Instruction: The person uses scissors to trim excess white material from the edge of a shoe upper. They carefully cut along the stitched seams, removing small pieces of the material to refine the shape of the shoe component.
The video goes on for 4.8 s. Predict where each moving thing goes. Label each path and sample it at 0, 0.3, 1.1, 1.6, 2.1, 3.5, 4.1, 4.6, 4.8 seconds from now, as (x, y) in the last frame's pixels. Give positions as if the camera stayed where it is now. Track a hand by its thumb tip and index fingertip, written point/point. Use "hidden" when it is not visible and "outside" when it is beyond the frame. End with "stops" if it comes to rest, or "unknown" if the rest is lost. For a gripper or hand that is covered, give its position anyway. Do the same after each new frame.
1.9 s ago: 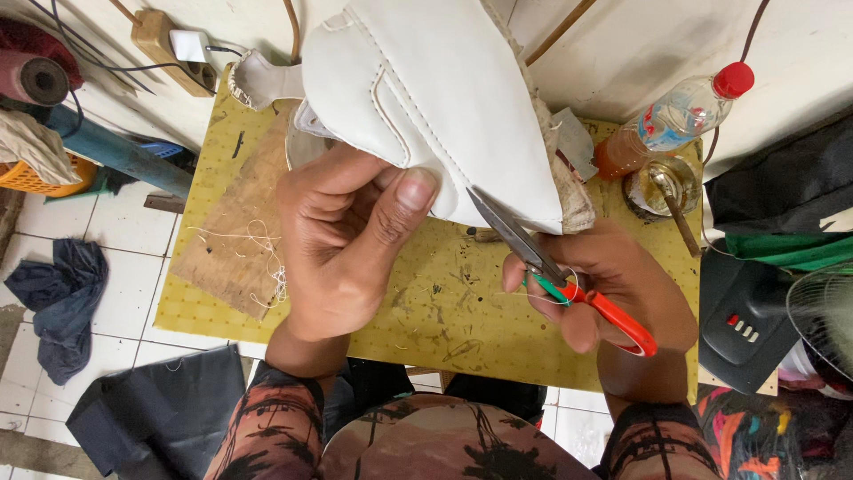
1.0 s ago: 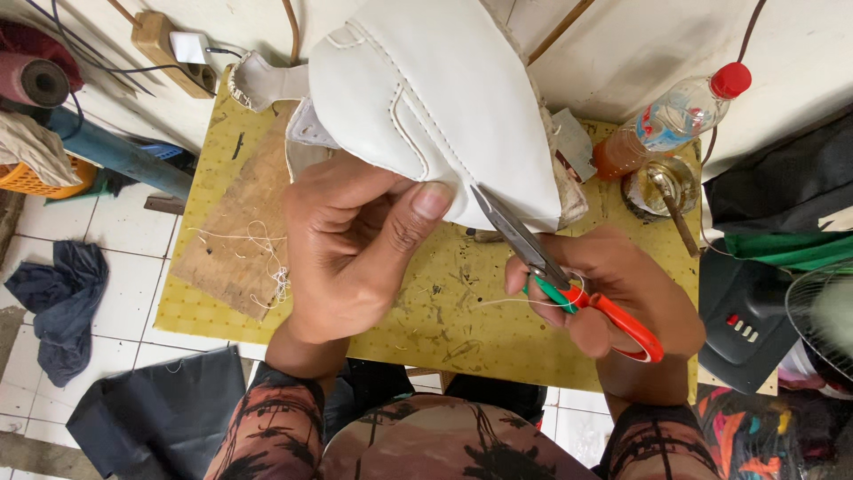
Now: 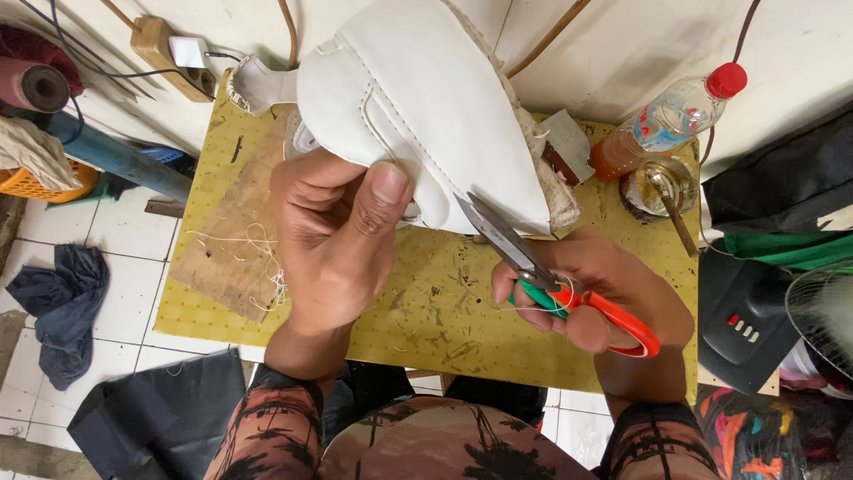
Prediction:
white leather shoe upper with heel seam: (424, 109) (431, 116) (427, 116) (431, 117) (425, 115) (431, 114) (442, 124) (443, 232) (422, 289)
scissors with red and green handles: (549, 284) (552, 286) (548, 286) (553, 291) (556, 291) (550, 283) (546, 294) (504, 363) (472, 396)
left hand: (398, 170)/(392, 222) (412, 178)/(398, 231) (420, 184)/(407, 228) (427, 193)/(418, 227) (429, 196)/(423, 227) (426, 182)/(415, 181) (430, 186)/(424, 182) (432, 274)/(427, 272) (418, 325)/(413, 303)
right hand: (584, 329)/(500, 302) (583, 333)/(502, 302) (517, 299)/(507, 300) (597, 340)/(505, 308) (592, 336)/(506, 311) (549, 310)/(503, 312) (581, 338)/(496, 323) (535, 410)/(460, 379) (503, 438)/(438, 415)

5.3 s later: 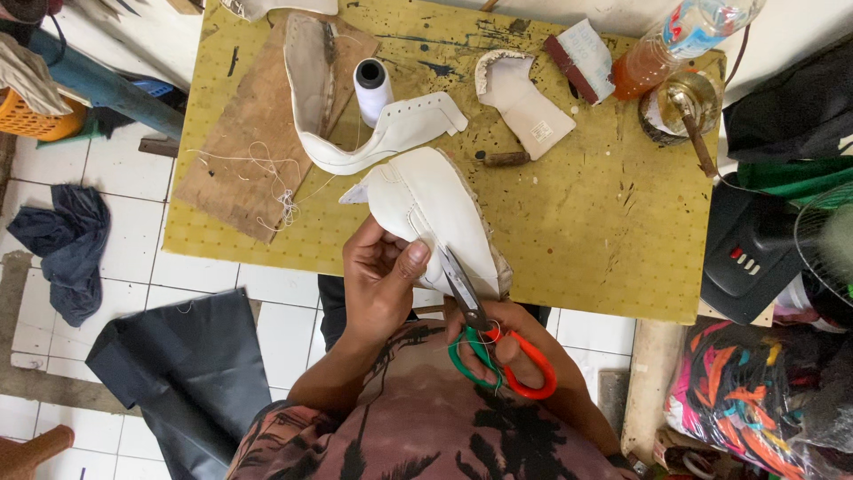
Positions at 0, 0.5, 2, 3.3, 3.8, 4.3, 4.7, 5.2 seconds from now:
white leather shoe upper with heel seam: (431, 213) (440, 219) (446, 230) (450, 240) (454, 240) (456, 241) (449, 238) (456, 242)
scissors with red and green handles: (480, 323) (489, 330) (501, 351) stops
left hand: (424, 245)/(422, 240) (432, 250)/(427, 249) (443, 268)/(435, 259) (448, 282)/(440, 275) (450, 284)/(443, 274) (454, 285)/(446, 278) (448, 281)/(442, 271) (454, 287)/(448, 278)
right hand: (512, 346)/(448, 345) (520, 354)/(459, 355) (535, 378)/(469, 376) (537, 392)/(471, 380) (544, 390)/(473, 384) (536, 389)/(475, 381) stops

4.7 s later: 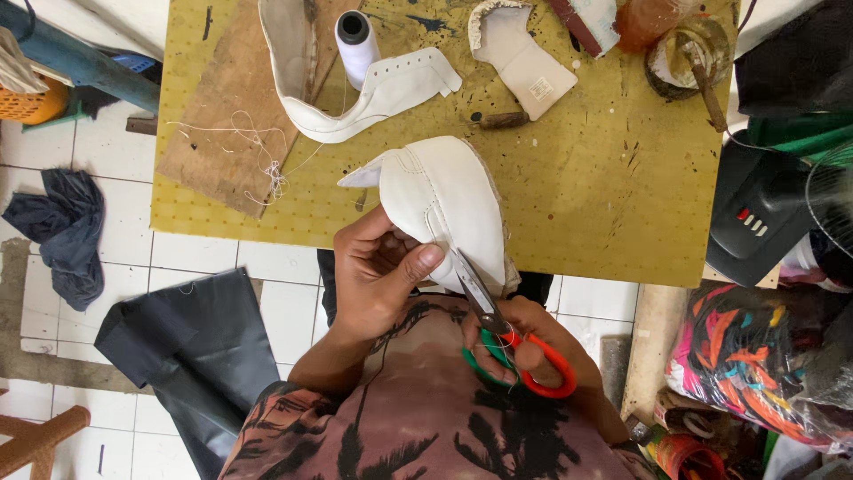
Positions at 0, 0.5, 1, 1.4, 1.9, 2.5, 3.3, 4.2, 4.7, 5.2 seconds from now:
white leather shoe upper with heel seam: (440, 201) (447, 205) (448, 211) (441, 206) (447, 210) (439, 204) (448, 214) stops
left hand: (440, 247)/(433, 236) (445, 253)/(440, 243) (447, 259)/(442, 248) (443, 256)/(436, 246) (448, 261)/(437, 261) (425, 249)/(428, 223) (435, 259)/(442, 241) (433, 261)/(437, 236) (440, 260)/(445, 242) (437, 263)/(443, 244)
right hand: (531, 352)/(469, 352) (533, 353)/(467, 347) (503, 351)/(469, 346) (531, 358)/(465, 353) (521, 344)/(468, 351) (529, 358)/(463, 347) (524, 365)/(463, 346) (533, 366)/(463, 353) (520, 370)/(462, 344) (532, 365)/(462, 349)

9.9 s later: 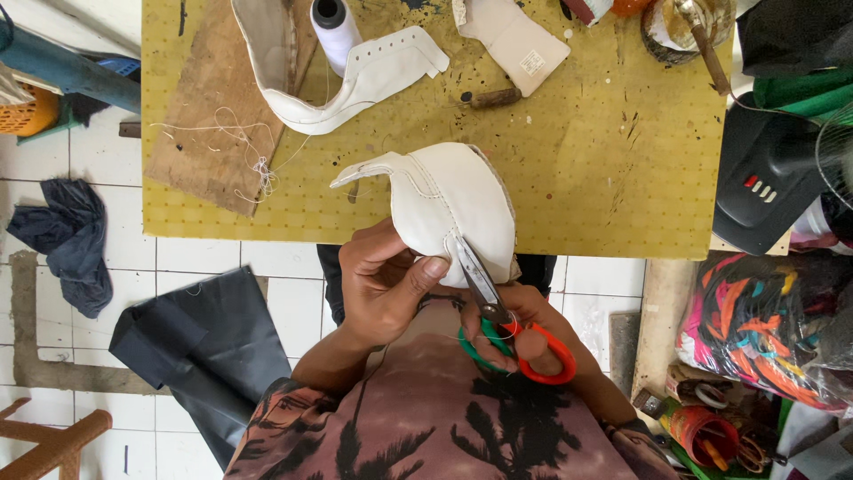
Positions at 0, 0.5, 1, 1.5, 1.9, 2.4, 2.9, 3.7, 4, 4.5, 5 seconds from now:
scissors with red and green handles: (497, 313) (495, 318) (498, 318) (499, 318) (496, 319) (499, 318) (502, 319) (506, 316) (509, 318) (513, 321) (516, 324)
left hand: (436, 259)/(439, 240) (433, 257)/(437, 233) (436, 266)/(440, 245) (436, 263)/(440, 242) (433, 263)/(436, 237) (441, 268)/(443, 245) (442, 266)/(444, 245) (441, 263)/(445, 243) (443, 266)/(447, 250) (441, 271)/(449, 253) (448, 277)/(455, 263)
right hand: (537, 349)/(463, 339) (535, 350)/(458, 333) (526, 359)/(466, 348) (528, 360)/(464, 344) (544, 355)/(464, 344) (541, 357)/(466, 345) (538, 361)/(465, 341) (543, 348)/(466, 342) (495, 342)/(458, 358) (508, 356)/(469, 364) (520, 362)/(472, 363)

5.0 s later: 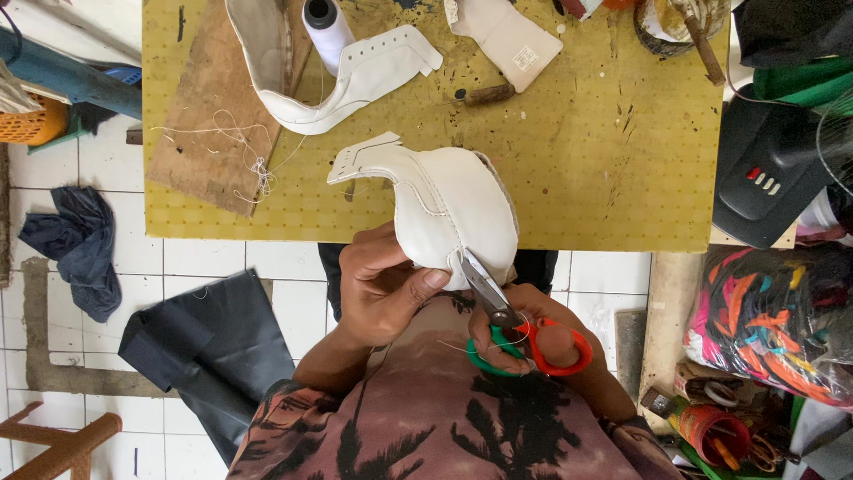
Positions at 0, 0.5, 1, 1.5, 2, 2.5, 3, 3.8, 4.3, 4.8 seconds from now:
white leather shoe upper with heel seam: (449, 201) (446, 204) (439, 201) (437, 199) (416, 193) (431, 197) (428, 197) stops
scissors with red and green handles: (508, 317) (507, 318) (500, 319) (490, 316) stops
left hand: (439, 271)/(446, 257) (444, 278)/(450, 264) (443, 279)/(445, 264) (419, 246)/(428, 231) (423, 254)/(417, 236) (433, 262)/(428, 241) (435, 259)/(427, 242) (431, 260)/(424, 244) (429, 259)/(425, 244) (436, 263)/(427, 249)
right hand: (511, 354)/(466, 357) (524, 368)/(470, 360) (531, 368)/(468, 350) (523, 349)/(453, 342) (530, 349)/(452, 332) (535, 349)/(454, 337) (523, 350)/(465, 337) (530, 340)/(456, 343) (521, 350)/(462, 337) (526, 347)/(457, 348)

